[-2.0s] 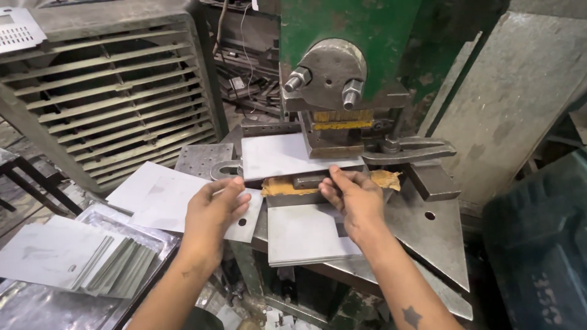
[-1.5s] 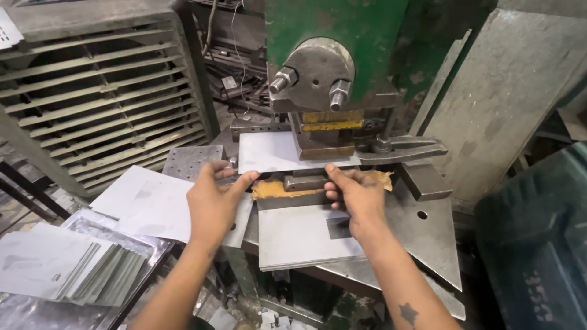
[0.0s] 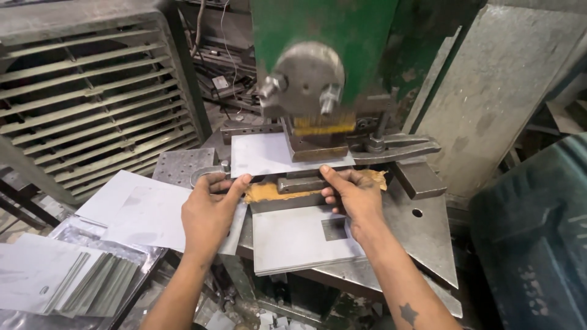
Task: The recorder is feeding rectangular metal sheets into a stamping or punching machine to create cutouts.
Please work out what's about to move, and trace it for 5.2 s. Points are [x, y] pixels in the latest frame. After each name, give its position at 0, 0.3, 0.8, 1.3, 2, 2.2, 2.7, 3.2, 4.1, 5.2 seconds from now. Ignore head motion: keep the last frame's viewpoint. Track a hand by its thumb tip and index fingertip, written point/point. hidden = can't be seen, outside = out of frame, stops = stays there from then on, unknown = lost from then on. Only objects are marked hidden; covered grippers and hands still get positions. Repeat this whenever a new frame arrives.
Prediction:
rectangular grey metal sheet: [287, 154] [288, 154] [291, 156] [317, 233] [313, 242] stops
rectangular grey metal sheet: [172, 216] [172, 216] [172, 216] [172, 216] [206, 229] [243, 252] [283, 176] [284, 153] [287, 155] [289, 155]
left hand: [247, 179]/[223, 179] [248, 178]/[224, 179] [229, 170]/[224, 177] [221, 171]/[223, 173] [264, 259]/[245, 216] [312, 293]/[275, 238] [224, 197]/[235, 200] [228, 175]/[222, 171] [239, 181]/[233, 182] [238, 181]/[213, 170]
right hand: [324, 169]/[331, 182] [325, 169]/[332, 182] [331, 166]/[327, 169] [357, 255]/[354, 259] [254, 299]/[273, 241] [296, 258]/[293, 244] [342, 180]/[335, 180] [324, 166]/[320, 179] [333, 167]/[330, 180] [335, 168]/[332, 179]

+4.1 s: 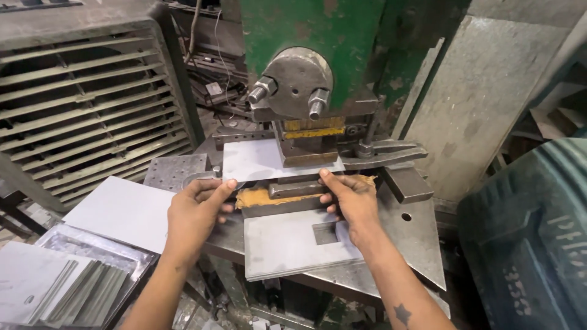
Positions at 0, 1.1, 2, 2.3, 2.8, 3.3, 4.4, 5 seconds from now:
rectangular grey metal sheet: [279, 159] [281, 160] [281, 160] [290, 181] [305, 242] [300, 245] stops
rectangular grey metal sheet: [130, 212] [130, 212] [130, 212] [130, 212] [134, 216] [115, 237] [276, 161] [276, 161]
left hand: [232, 185]/[226, 187] [231, 186]/[206, 175] [225, 183]/[216, 169] [207, 173]/[210, 170] [167, 179]/[148, 167] [56, 243]/[24, 282] [231, 178]/[211, 169] [234, 201]/[216, 169]
right hand: [323, 172]/[321, 184] [325, 173]/[323, 184] [325, 172]/[323, 177] [339, 194]/[339, 198] [348, 254]/[349, 274] [337, 264]/[332, 280] [308, 174]/[310, 183] [308, 176]/[311, 184]

